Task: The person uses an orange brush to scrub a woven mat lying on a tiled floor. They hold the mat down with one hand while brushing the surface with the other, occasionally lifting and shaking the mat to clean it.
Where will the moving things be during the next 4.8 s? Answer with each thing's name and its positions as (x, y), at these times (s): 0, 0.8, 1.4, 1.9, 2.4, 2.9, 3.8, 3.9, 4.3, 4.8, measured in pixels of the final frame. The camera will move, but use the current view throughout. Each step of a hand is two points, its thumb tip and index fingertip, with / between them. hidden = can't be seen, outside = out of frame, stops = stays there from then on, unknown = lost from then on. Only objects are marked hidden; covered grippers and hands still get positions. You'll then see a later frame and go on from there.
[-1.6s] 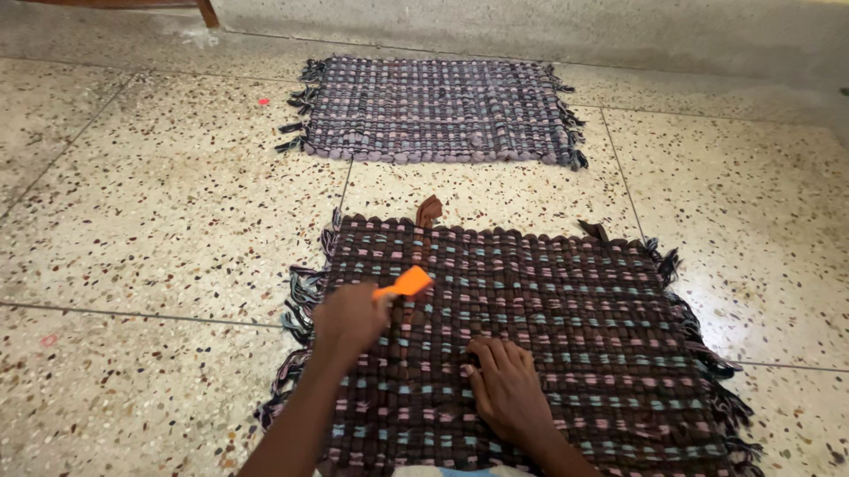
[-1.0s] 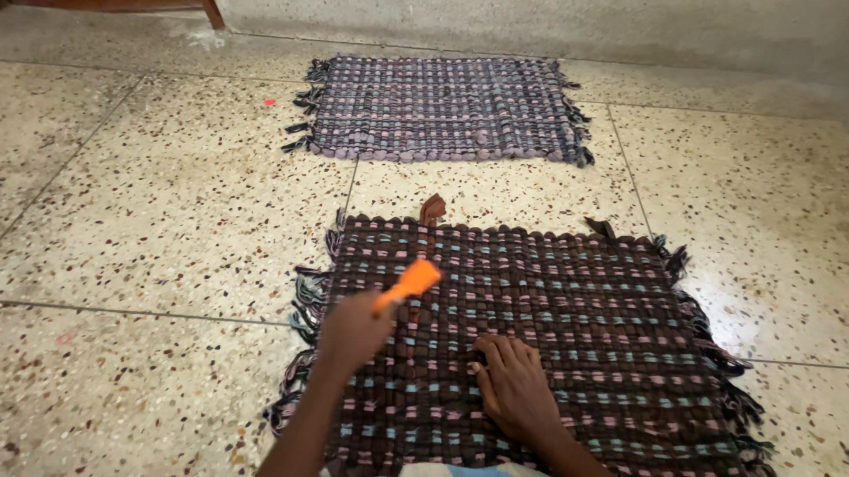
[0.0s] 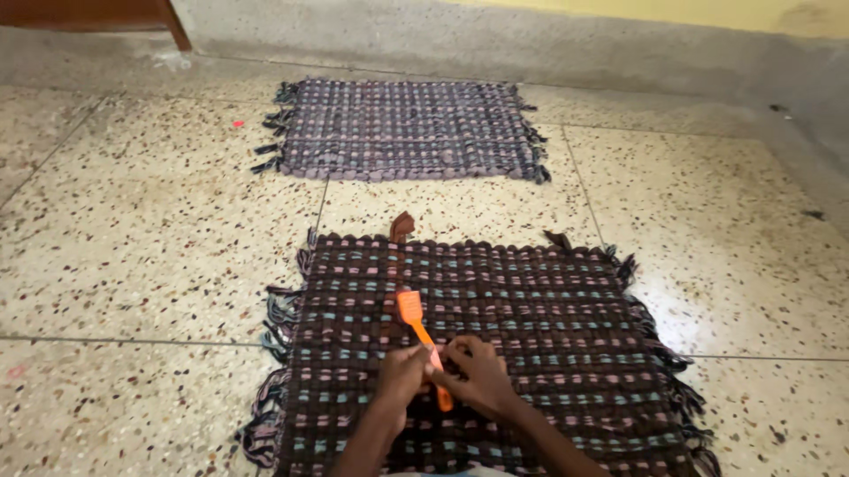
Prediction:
orange scrub brush: (423, 337) (449, 183) outside outside (452, 234) (440, 224) (470, 280) (458, 278) (500, 287) (451, 302)
left hand: (426, 348)/(440, 353) (336, 174)/(330, 189) outside outside/(429, 0) (443, 191)/(428, 198) outside (400, 340)/(388, 309) (396, 337)/(389, 306) (390, 332)/(386, 294) (387, 341)/(379, 298)
right hand: (430, 373)/(442, 358) (463, 197)/(488, 210) outside (459, 22)/(465, 34) (451, 242)/(460, 246) (445, 241)/(452, 248) (473, 300)/(478, 303) (461, 296)/(466, 300) (503, 307)/(505, 315) (466, 321)/(476, 326)

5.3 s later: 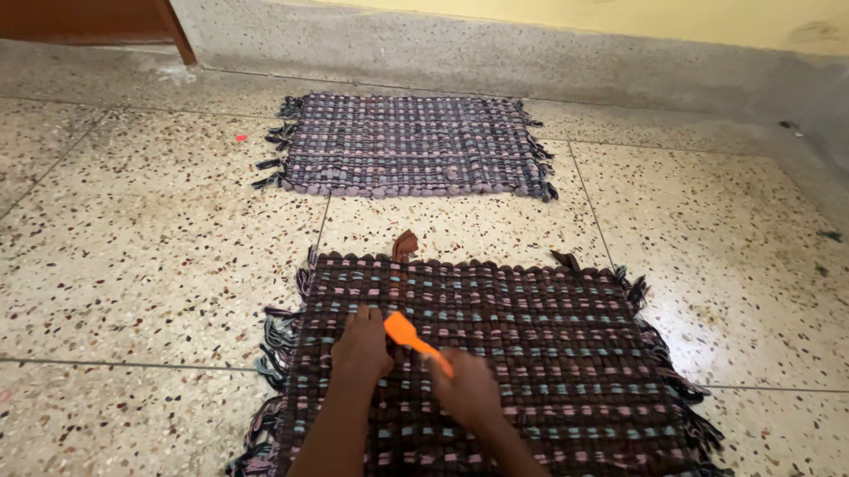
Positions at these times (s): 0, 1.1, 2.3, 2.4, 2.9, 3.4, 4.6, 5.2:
orange scrub brush: (415, 342) (412, 332) (446, 332) (426, 336) (403, 342) (406, 348) (425, 349) (426, 350)
left hand: (388, 365)/(376, 319) (393, 363)/(376, 345) (388, 359)/(375, 354) (387, 352)/(376, 351) (377, 356)/(371, 356) stops
right hand: (427, 355)/(439, 365) (423, 349)/(434, 363) (450, 349)/(460, 364) (434, 354)/(443, 372) (417, 356)/(426, 369) (417, 361)/(433, 383) (440, 364)/(454, 379) (440, 364)/(457, 384)

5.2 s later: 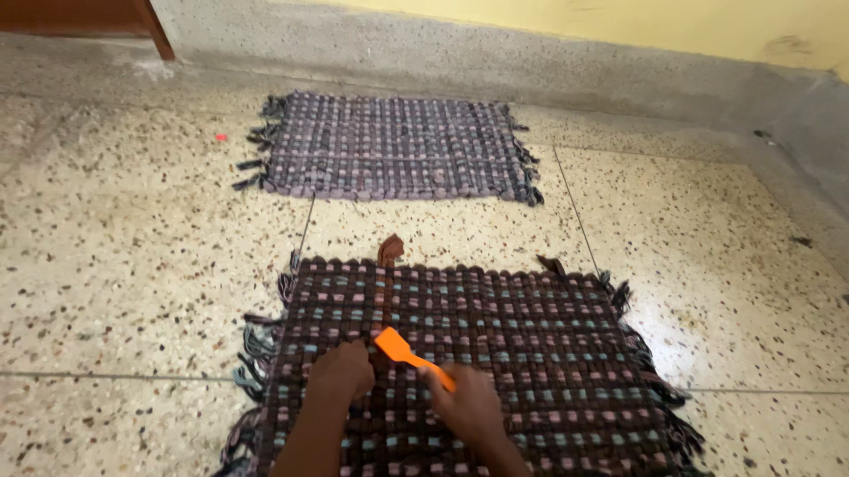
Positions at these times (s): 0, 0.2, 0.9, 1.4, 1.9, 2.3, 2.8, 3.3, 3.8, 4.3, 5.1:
orange scrub brush: (411, 358) (443, 346) (414, 368) (438, 346) (508, 338) (393, 338) (449, 315) (488, 317) (376, 332) (413, 312) (402, 326)
left hand: (358, 373)/(353, 359) (364, 367)/(356, 362) (360, 372)/(353, 360) (367, 372)/(355, 363) (361, 378)/(352, 368) (363, 368)/(355, 358) (360, 373)/(350, 361) (362, 374)/(351, 361) (336, 342)/(327, 347) (322, 351)/(312, 355) (323, 354)/(310, 352)
right hand: (426, 371)/(442, 392) (455, 358)/(466, 378) (429, 381)/(448, 403) (451, 365)/(459, 376) (510, 354)/(517, 374) (416, 359)/(418, 367) (458, 342)/(459, 344) (496, 334)/(503, 344) (395, 347)/(396, 361) (422, 333)/(417, 345) (418, 343)/(416, 365)

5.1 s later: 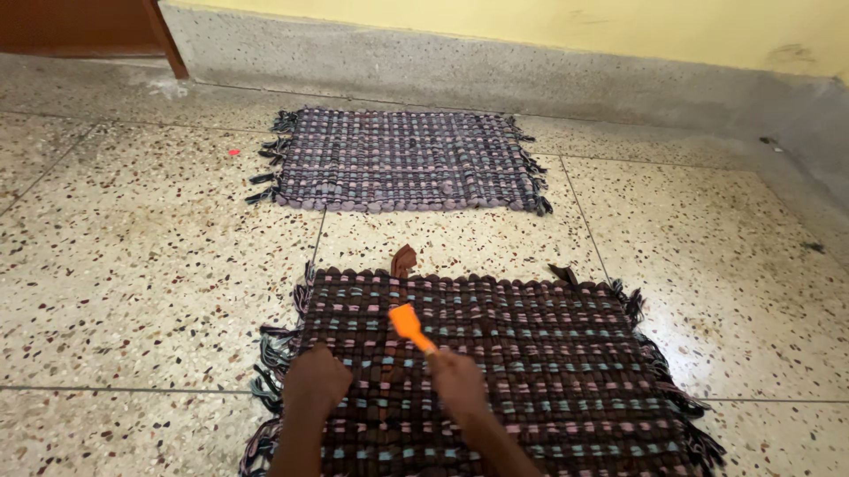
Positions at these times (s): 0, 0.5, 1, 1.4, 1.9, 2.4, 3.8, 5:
orange scrub brush: (415, 335) (489, 336) (464, 343) (468, 344) (488, 335) (416, 360) (450, 346) (413, 357)
dark brown woven mat: (470, 387) (470, 387) (470, 387) (470, 387) (420, 369) stops
left hand: (337, 363)/(324, 361) (338, 365)/(324, 366) (412, 382)/(408, 348) (414, 377)/(403, 350) (337, 370)/(341, 354) (366, 379)/(357, 350) (370, 369)/(354, 349) (367, 370)/(351, 349)
right hand: (431, 353)/(429, 375) (501, 353)/(505, 364) (477, 369)/(487, 387) (478, 369)/(489, 380) (496, 358)/(504, 368) (438, 371)/(444, 378) (467, 360)/(478, 362) (428, 376)/(436, 384)

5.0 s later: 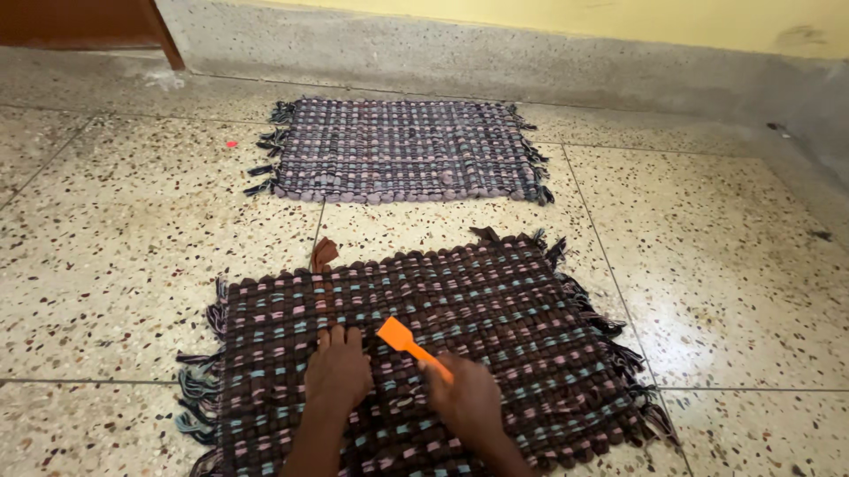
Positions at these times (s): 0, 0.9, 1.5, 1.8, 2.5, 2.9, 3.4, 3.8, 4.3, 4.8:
orange scrub brush: (411, 347) (447, 337) (494, 320) (423, 345) (445, 339) (434, 363) (446, 354) (435, 384) (478, 346) (532, 336)
left hand: (366, 359)/(351, 339) (369, 360)/(353, 344) (370, 358)/(354, 339) (368, 359)/(354, 345) (370, 356)/(355, 343) (367, 358)/(355, 347) (368, 360)/(354, 344) (365, 359)/(352, 344) (365, 359)/(352, 346) (428, 381)/(420, 361)
right hand: (425, 365)/(434, 373) (462, 353)/(470, 359) (499, 342)/(501, 357) (438, 366)/(443, 372) (454, 365)/(461, 371) (450, 371)/(464, 382) (465, 366)/(478, 371) (455, 394)/(461, 401) (489, 360)/(503, 364) (538, 351)/(542, 370)

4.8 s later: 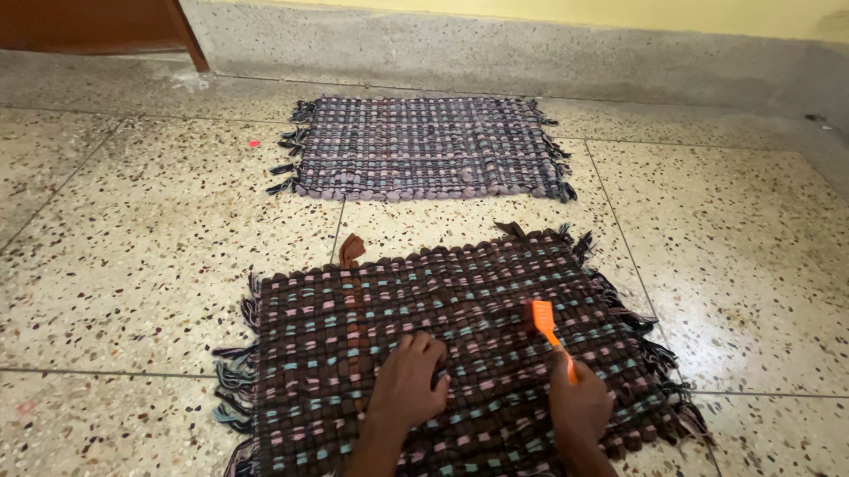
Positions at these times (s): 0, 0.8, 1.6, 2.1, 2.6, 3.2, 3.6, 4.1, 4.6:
orange scrub brush: (552, 337) (512, 343) (479, 354) (467, 357) (451, 358) (447, 356) (506, 341) (527, 340) (464, 355)
dark brown woven mat: (446, 355) (439, 355) (407, 351) (406, 359) (406, 359) (406, 359) (406, 359) (402, 358) (376, 362)
left hand: (446, 381)/(438, 360) (433, 374)/(410, 344) (387, 368)/(380, 344) (384, 377)/(379, 348) (403, 379)/(378, 347) (398, 384)/(376, 344) (408, 381)/(398, 358) (447, 375)/(410, 353) (415, 381)/(392, 359)
right hand: (558, 353)/(562, 371) (530, 366)/(504, 391) (504, 368)/(485, 398) (481, 385)/(485, 403) (470, 373)/(475, 397) (469, 372)/(475, 396) (517, 359)/(519, 386) (537, 357)/(538, 379) (476, 372)/(483, 397)

